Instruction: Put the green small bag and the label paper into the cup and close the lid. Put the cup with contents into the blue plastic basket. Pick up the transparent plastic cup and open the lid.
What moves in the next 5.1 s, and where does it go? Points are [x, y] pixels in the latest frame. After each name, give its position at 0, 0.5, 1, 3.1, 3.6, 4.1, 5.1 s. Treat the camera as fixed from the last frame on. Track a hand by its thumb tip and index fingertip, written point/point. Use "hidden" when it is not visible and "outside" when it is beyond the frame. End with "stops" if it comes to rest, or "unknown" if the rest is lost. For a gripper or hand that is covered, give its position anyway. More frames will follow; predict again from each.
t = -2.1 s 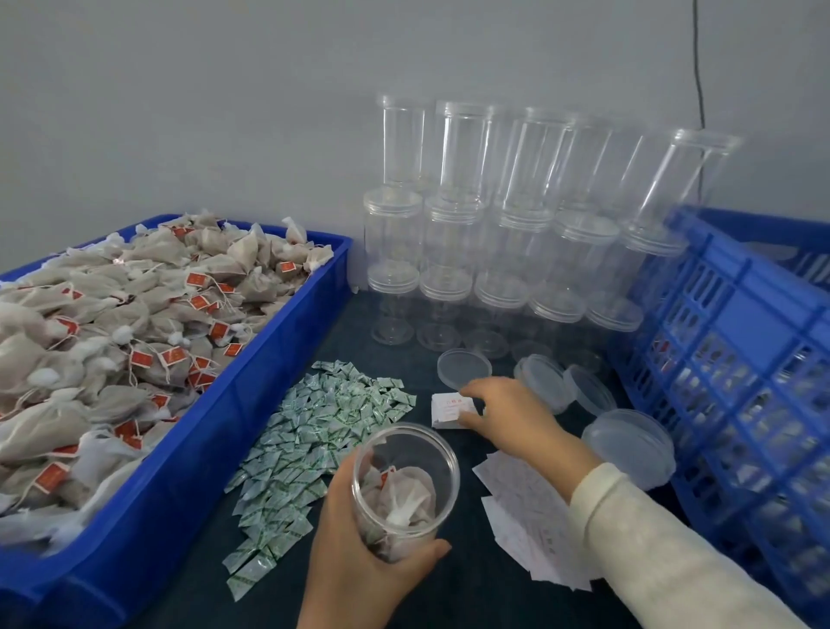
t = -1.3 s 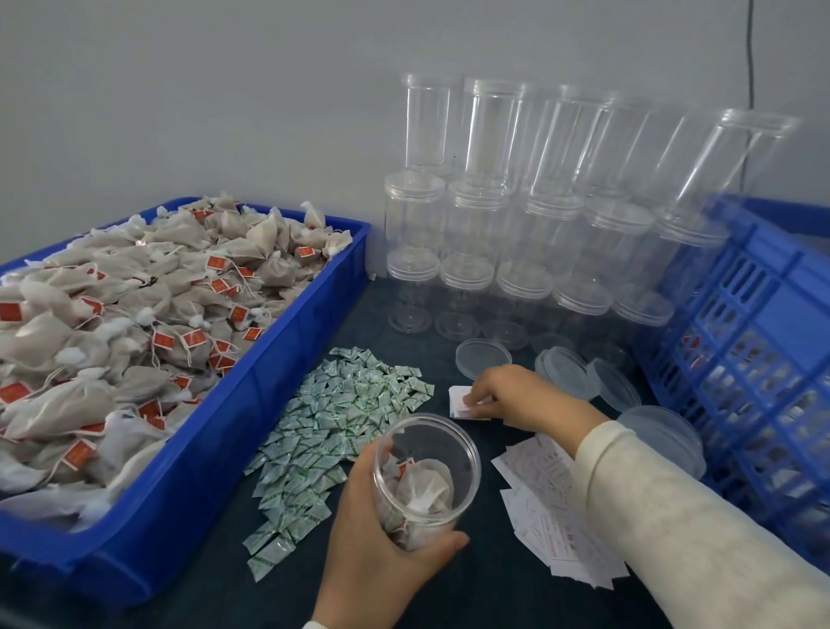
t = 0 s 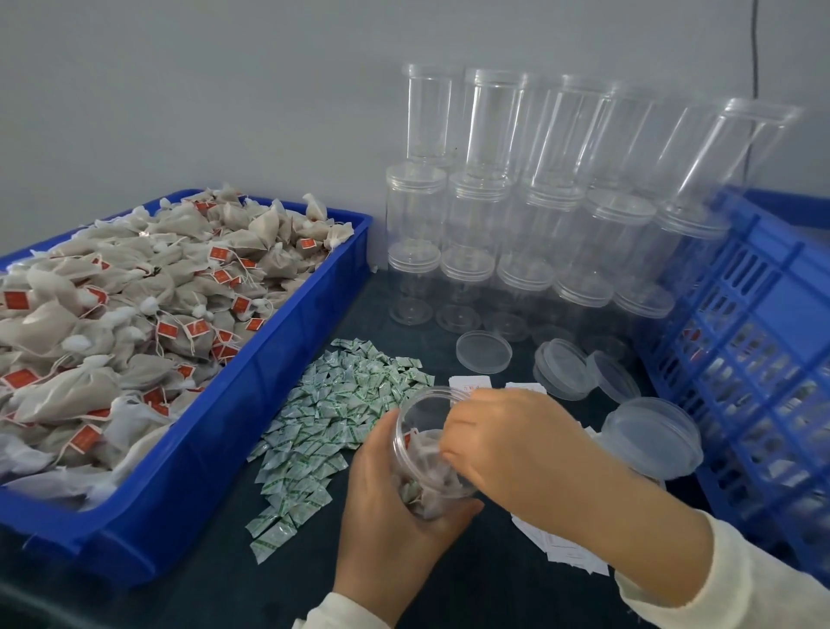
clear plastic jar: [434, 457] [445, 465] [457, 482] hidden hidden hidden hidden
white label paper: hidden [445, 483] [466, 490] hidden hidden hidden hidden
left hand: [487, 507]/[432, 407] [487, 538]/[421, 418] [517, 544]/[455, 424] [528, 494]/[514, 418] [529, 485]/[506, 414] [535, 469]/[504, 408] [532, 386]/[533, 348]
right hand: [463, 468]/[470, 475] [451, 443]/[431, 450] [438, 544]/[390, 393] unknown

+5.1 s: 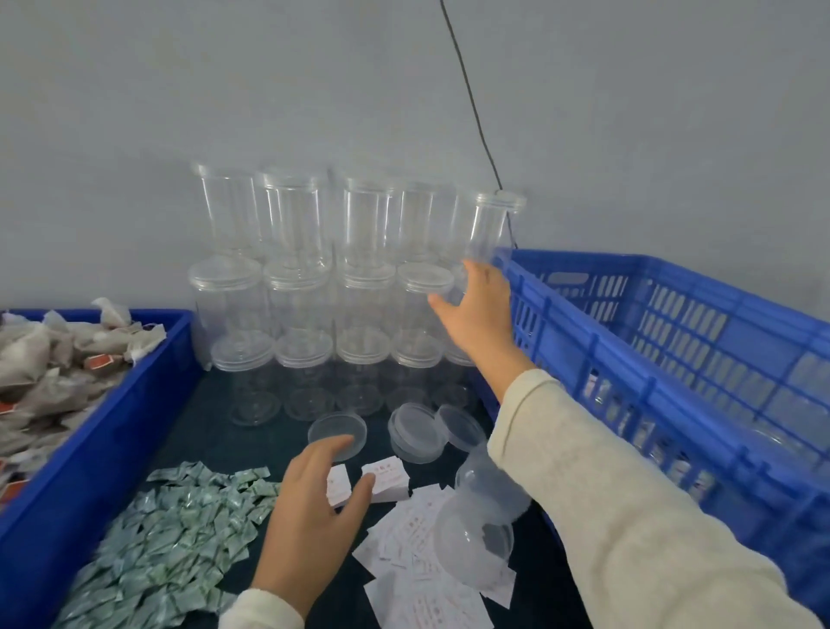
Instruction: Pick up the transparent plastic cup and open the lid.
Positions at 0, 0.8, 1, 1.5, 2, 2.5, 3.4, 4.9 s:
clear plastic jar: [368, 224] [382, 204] [412, 161] [389, 524] [351, 557] [318, 550] [329, 567] [333, 600]
clear plastic lid: [370, 185] [386, 159] [427, 103] [399, 468] [368, 528] [376, 543] [368, 552] [378, 578]
left hand: [372, 479]/[362, 441] [328, 488]/[315, 451] [329, 487]/[316, 445] [433, 613]/[344, 474] [377, 601]/[312, 507] [292, 613]/[327, 512] outside/[315, 533] outside/[343, 514]
right hand: [430, 292]/[466, 258] [351, 188]/[402, 149] [385, 139]/[454, 98] [345, 563]/[416, 456] [326, 586]/[375, 521] [358, 481]/[342, 534] [357, 571]/[367, 435] [407, 623]/[316, 557]

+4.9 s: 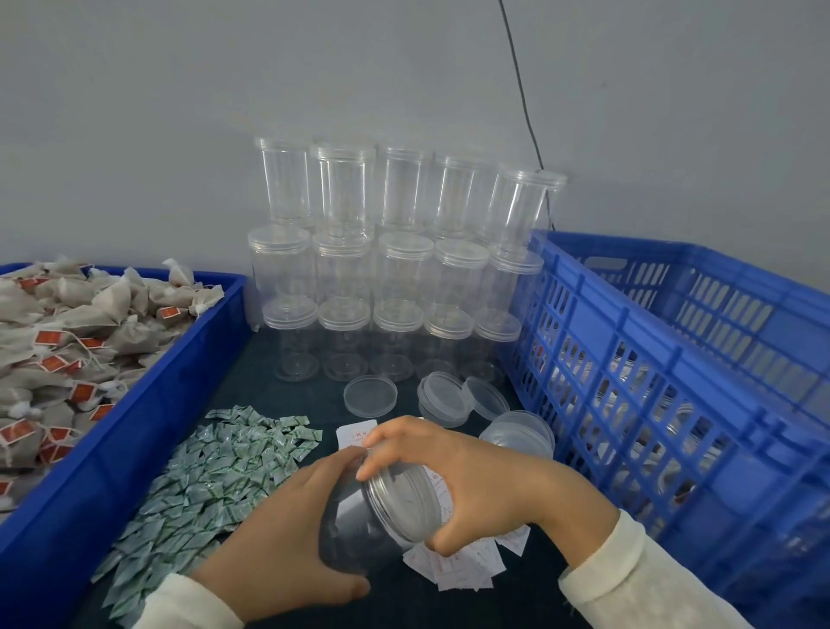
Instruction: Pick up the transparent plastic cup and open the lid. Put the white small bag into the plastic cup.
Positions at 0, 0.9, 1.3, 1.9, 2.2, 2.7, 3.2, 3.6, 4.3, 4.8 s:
clear plastic jar: [366, 516] [307, 501] [280, 485] [278, 488] [251, 456] [202, 451] [178, 500] [197, 511] [184, 516] [179, 501]
clear plastic lid: [406, 499] [370, 335] [362, 390] stops
bunch of white tea bags with red tags: hidden hidden hidden hidden hidden hidden hidden hidden [29, 362] [80, 268]
left hand: [378, 587]/[377, 444] [334, 556]/[307, 429] [327, 531]/[268, 427] [323, 535]/[258, 435] [314, 500]/[221, 405] [96, 423]/[14, 310] [2, 432]/[0, 431] outside/[12, 405] [5, 312]/[3, 342] [42, 223]/[69, 225]
right hand: [429, 539]/[354, 472] [354, 358]/[394, 331] [344, 397]/[376, 393] [347, 406]/[381, 373] [259, 419]/[267, 386] [171, 514]/[220, 381] [145, 576]/[191, 419] [166, 583]/[206, 436] [149, 587]/[193, 444] [148, 562]/[189, 431]

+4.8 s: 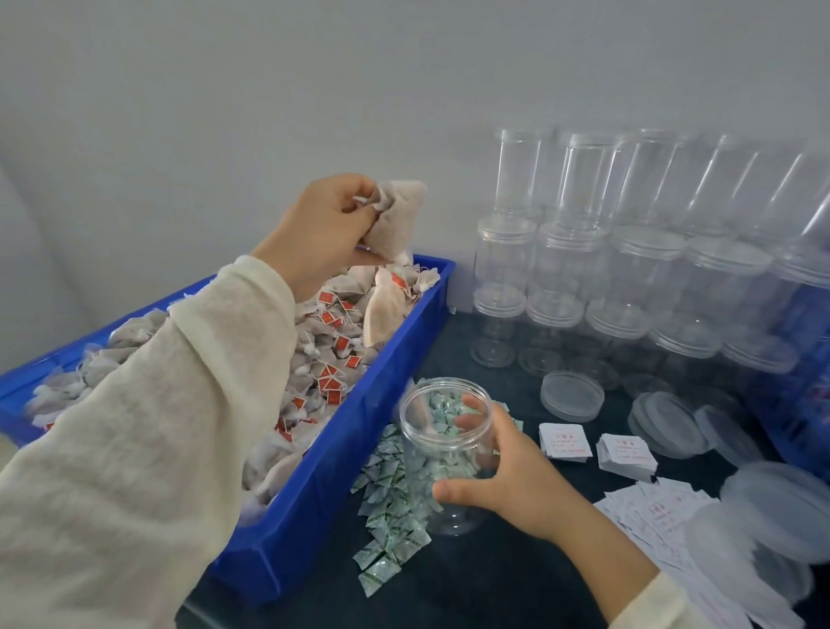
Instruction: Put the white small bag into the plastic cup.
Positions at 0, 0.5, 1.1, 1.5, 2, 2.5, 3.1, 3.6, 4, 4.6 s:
clear plastic jar: [449, 455] [457, 456] [480, 474] [487, 472] [486, 474] [505, 458] [530, 467] [498, 465] [495, 465] [488, 471]
bunch of white tea bags with red tags: [392, 246] [480, 338] [483, 413] [470, 376] [479, 447] [500, 491] [528, 497] [496, 497] [492, 501] [486, 516]
white tea bag with red tag: hidden hidden [427, 422] [427, 422] [427, 422] [427, 422] [430, 417] [508, 351] [506, 427] [499, 478]
left hand: [373, 209]/[394, 211] [468, 303]/[490, 300] [485, 374]/[499, 379] [473, 333]/[486, 335] [508, 400]/[512, 400] [476, 328]/[479, 324] [420, 407]/[422, 406] [501, 333]/[508, 327] [507, 416]/[508, 406] [504, 434]/[512, 423]
right hand: [426, 498]/[457, 397] [432, 498]/[459, 394] [452, 505]/[479, 409] [461, 519]/[492, 413] [459, 517]/[486, 416] [477, 502]/[511, 406] [504, 508]/[539, 418] [474, 511]/[504, 410] [469, 508]/[497, 410] [462, 518]/[489, 408]

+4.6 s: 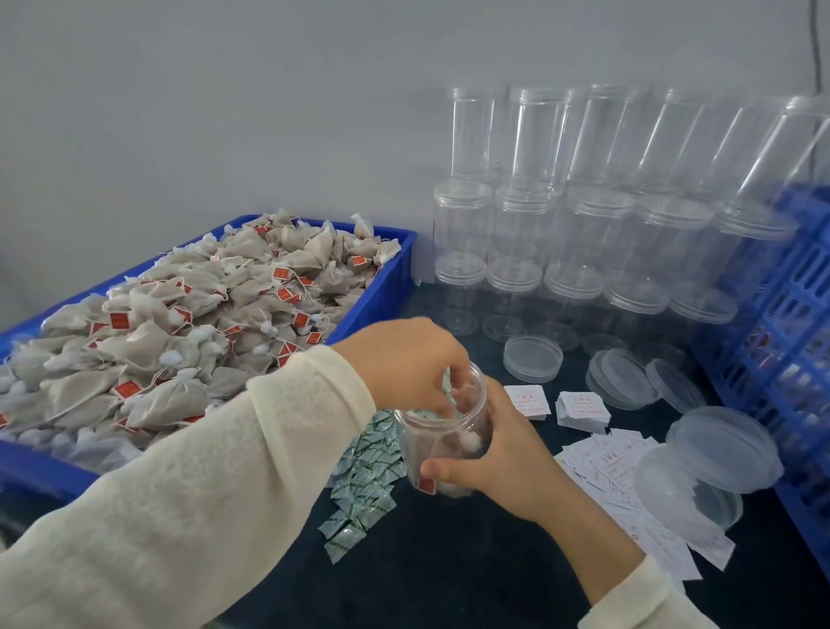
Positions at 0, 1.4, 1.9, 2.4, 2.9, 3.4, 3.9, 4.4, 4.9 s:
clear plastic jar: [444, 433] [440, 437] [436, 439] [431, 436] [429, 446] [430, 444] [439, 441] [442, 450] [443, 450]
white tea bag with red tag: [451, 438] [447, 449] [443, 451] [438, 451] hidden hidden hidden hidden hidden
white tea bag with red tag: hidden [289, 376] [284, 324] [312, 286] [410, 364] [426, 418] [440, 420] stops
left hand: [460, 397]/[468, 386] [280, 363]/[284, 369] [269, 313]/[282, 307] [299, 259]/[302, 268] [396, 333]/[405, 342] [422, 376]/[424, 387] [366, 329]/[377, 325] [265, 423]/[251, 426] [240, 426]/[234, 421]
right hand: [419, 481]/[443, 372] [422, 492]/[448, 384] [417, 497]/[441, 383] [411, 494]/[436, 382] [408, 498]/[430, 382] [406, 496]/[431, 381] [420, 499]/[442, 385] [425, 508]/[449, 393] [424, 507]/[451, 395]

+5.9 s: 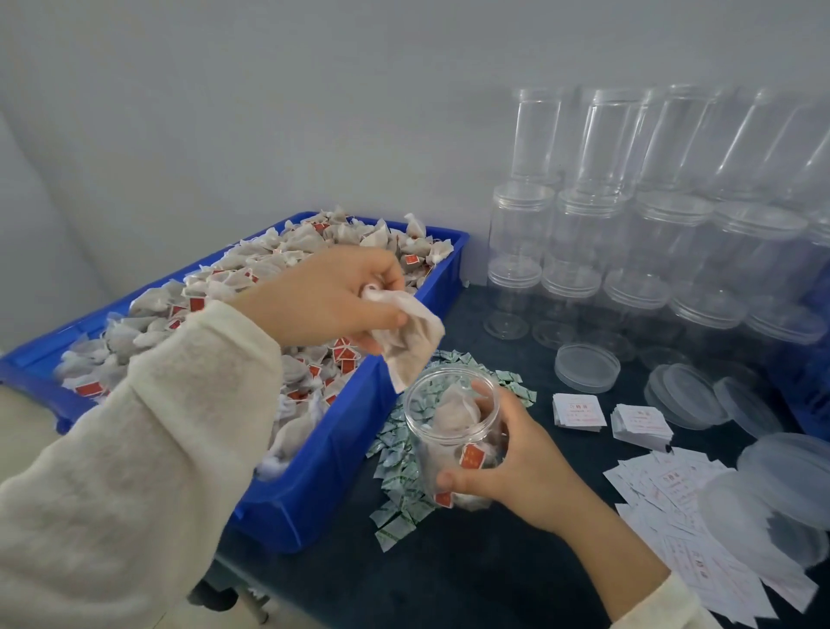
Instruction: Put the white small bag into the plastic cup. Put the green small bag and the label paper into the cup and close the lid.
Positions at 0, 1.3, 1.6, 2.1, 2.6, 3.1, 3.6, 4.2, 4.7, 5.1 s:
clear plastic jar: [456, 437] [473, 437] [525, 464] [541, 479] [549, 482] [558, 478] [642, 483] [683, 495] stops
white tea bag with red tag: [406, 335] [473, 424] [525, 449] [543, 462] [550, 464] [560, 467] [643, 461] [686, 476] stops
small green sachet: hidden hidden hidden hidden [429, 472] [563, 450] [646, 488] [688, 504] [695, 500] [689, 498]
white label paper: hidden hidden hidden hidden hidden hidden [595, 406] [596, 406] [595, 405] [617, 355]
left hand: [404, 312]/[400, 305] [455, 378]/[454, 351] [444, 510]/[431, 478] [441, 489]/[434, 480] [451, 464]/[447, 466] [555, 434]/[558, 434] [568, 372]/[572, 353] [571, 411]/[569, 414] [567, 395]/[565, 401] [597, 349]/[587, 352]
right hand: [436, 494]/[462, 380] [450, 503]/[475, 387] [508, 533]/[535, 407] [522, 545]/[558, 422] [528, 546]/[557, 426] [519, 535]/[558, 420] [609, 556]/[654, 434] [652, 573]/[693, 451] [666, 576]/[697, 448] [652, 558]/[688, 445]

